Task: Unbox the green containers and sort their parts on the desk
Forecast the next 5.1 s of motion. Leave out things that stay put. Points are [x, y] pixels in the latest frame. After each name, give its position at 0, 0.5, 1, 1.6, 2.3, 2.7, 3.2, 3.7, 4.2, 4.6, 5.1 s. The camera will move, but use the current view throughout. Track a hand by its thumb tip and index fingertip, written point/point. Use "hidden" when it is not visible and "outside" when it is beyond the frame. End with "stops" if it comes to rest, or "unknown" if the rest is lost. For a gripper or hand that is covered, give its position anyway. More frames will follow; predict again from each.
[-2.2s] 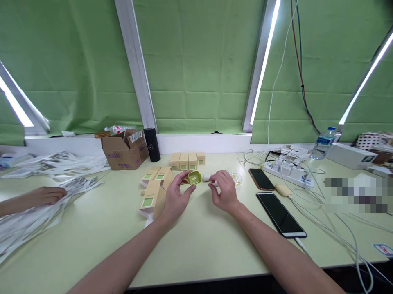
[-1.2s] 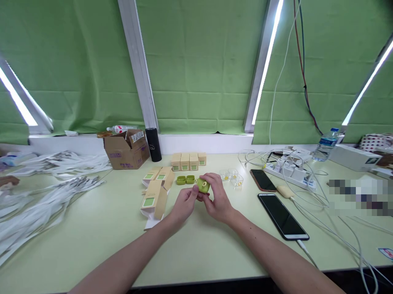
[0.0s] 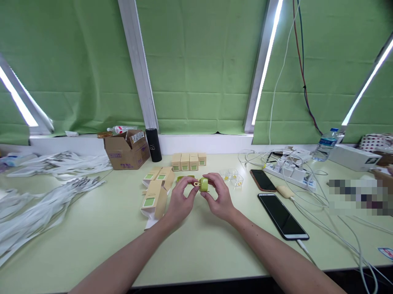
green container lid: [204, 185] [203, 187] [203, 188] [203, 187] [200, 186] [201, 189] [201, 189] [201, 188] [201, 187] [200, 186] [191, 177]
small yellow plastic piece: [196, 185] [196, 186] [197, 186] hidden hidden hidden hidden hidden [201, 187] [201, 185] [205, 180]
left hand: [197, 186]/[197, 184] [198, 187]/[195, 189] [200, 189]/[197, 191] [202, 189]/[201, 178] [199, 192]/[198, 181] [200, 192]/[202, 183] [201, 192]/[203, 183] [200, 191]/[202, 182] [200, 190]/[201, 181] [197, 189]/[200, 180] [190, 182]/[188, 172]
right hand: [204, 192]/[203, 177] [203, 194]/[201, 180] [203, 194]/[200, 181] [205, 195]/[199, 178] [208, 188]/[203, 182] [208, 188]/[202, 188] [209, 187]/[203, 190] [209, 187]/[204, 191] [209, 188]/[203, 192] [208, 189]/[203, 192] [215, 180]/[211, 182]

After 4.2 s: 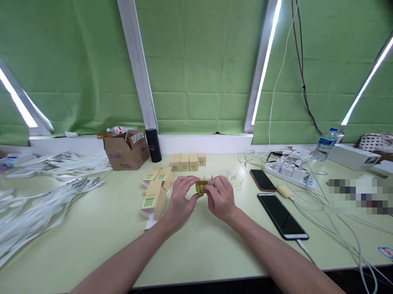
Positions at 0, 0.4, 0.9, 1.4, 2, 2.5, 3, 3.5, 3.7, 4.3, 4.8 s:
green container lid: [201, 187] [199, 186] [190, 178] [186, 176] [183, 174] [184, 182] [189, 188] stops
small yellow plastic piece: [201, 188] [200, 186] [205, 181] [201, 183] stops
left hand: [199, 191]/[201, 181] [197, 190]/[199, 181] [190, 183]/[188, 173] [182, 176]/[187, 180] [180, 176]/[183, 179] [184, 178]/[184, 185] [180, 192]/[186, 195] [182, 193]/[188, 199] [182, 193]/[187, 199] [182, 193]/[187, 198] [185, 186]/[185, 193]
right hand: [208, 188]/[203, 192] [208, 189]/[202, 193] [215, 181]/[210, 182] [209, 184]/[206, 187] [204, 184]/[202, 186] [204, 197]/[203, 200] stops

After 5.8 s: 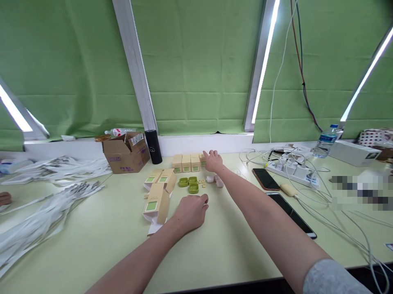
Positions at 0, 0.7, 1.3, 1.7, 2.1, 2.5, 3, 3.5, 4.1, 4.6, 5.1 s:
small tan carton with green label: [203, 160] [208, 158] [206, 191] [207, 196] [207, 193] [208, 193] [207, 191] [211, 188] [209, 188] stops
left hand: [205, 207]/[205, 206] [201, 199]/[203, 201] [201, 200]/[202, 180] [193, 202]/[200, 182] [193, 199]/[200, 182] [200, 199]/[199, 179] [209, 199]/[201, 189] [207, 196]/[207, 185] [205, 195]/[208, 188] [204, 196]/[211, 189] [205, 198]/[209, 187]
right hand: [208, 164]/[204, 152] [210, 159]/[211, 152] [209, 201]/[209, 184] [214, 201]/[211, 181] [215, 197]/[212, 182] [214, 198]/[211, 180] [217, 195]/[213, 179] [213, 195]/[216, 176] [215, 194]/[215, 178] [214, 198]/[211, 177] [216, 194]/[212, 177]

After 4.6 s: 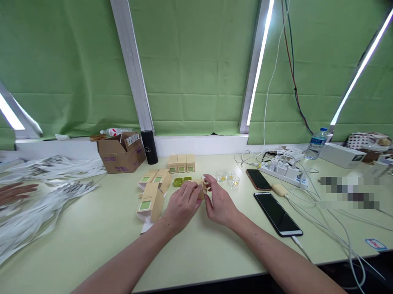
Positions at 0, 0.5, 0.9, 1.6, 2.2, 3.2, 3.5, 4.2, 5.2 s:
small tan carton with green label: [201, 189] [201, 190] [201, 190] [203, 187] [202, 188] [201, 189] [196, 185] [186, 181] [184, 180]
green container with clear base: hidden hidden hidden hidden [200, 187] [205, 184] [206, 183] [211, 196] [207, 199]
left hand: [197, 196]/[203, 188] [198, 197]/[202, 186] [198, 198]/[202, 186] [199, 195]/[202, 186] [199, 195]/[201, 177] [198, 194]/[206, 180] [194, 191]/[201, 175] [189, 187]/[192, 171] [187, 186]/[190, 170]
right hand: [207, 197]/[204, 176] [209, 194]/[206, 177] [206, 192]/[206, 178] [220, 177]/[220, 170] [221, 185]/[211, 179] [206, 187]/[207, 191] [212, 179]/[213, 183] [213, 185]/[215, 188] [215, 204]/[212, 206]

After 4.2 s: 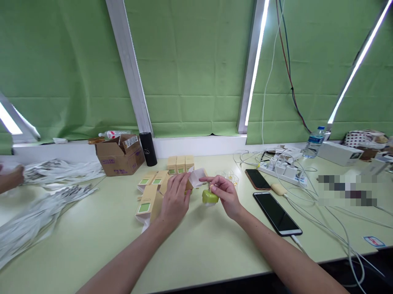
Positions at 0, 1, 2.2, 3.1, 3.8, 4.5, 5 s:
small tan carton with green label: [185, 183] [183, 182] [186, 181] [186, 181] [186, 181] [193, 186] [202, 178]
left hand: [188, 188]/[191, 172] [186, 187]/[189, 171] [184, 181]/[184, 172] [180, 180]/[185, 176] [181, 180]/[185, 176] [184, 183]/[191, 177] [191, 188]/[192, 175]
right hand: [211, 186]/[214, 189] [215, 205]/[211, 207] [210, 189]/[210, 191] [209, 186]/[208, 189] [209, 190]/[209, 192] [202, 187]/[198, 183] [209, 180]/[207, 177]

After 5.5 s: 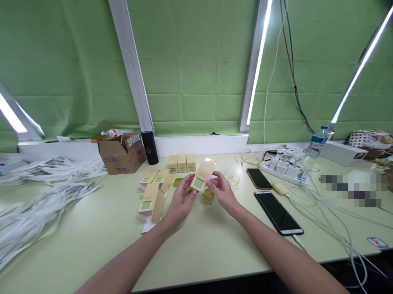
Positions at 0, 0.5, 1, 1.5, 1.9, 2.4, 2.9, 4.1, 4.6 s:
small tan carton with green label: [203, 176] [201, 177] [201, 177] [201, 177] [202, 177] [202, 177] [196, 176] [156, 160] [146, 181]
left hand: [198, 189]/[196, 176] [198, 188]/[195, 176] [199, 193]/[194, 177] [199, 189]/[195, 178] [196, 187]/[196, 179] [198, 187]/[197, 178] [193, 182]/[191, 183] [151, 168]/[145, 174] unknown
right hand: [207, 180]/[208, 175] [203, 184]/[206, 176] [205, 182]/[205, 178] [207, 181]/[207, 178] [206, 181]/[202, 181] [205, 177]/[204, 179] [197, 177]/[197, 177] [217, 183]/[214, 184] [215, 184]/[212, 184]

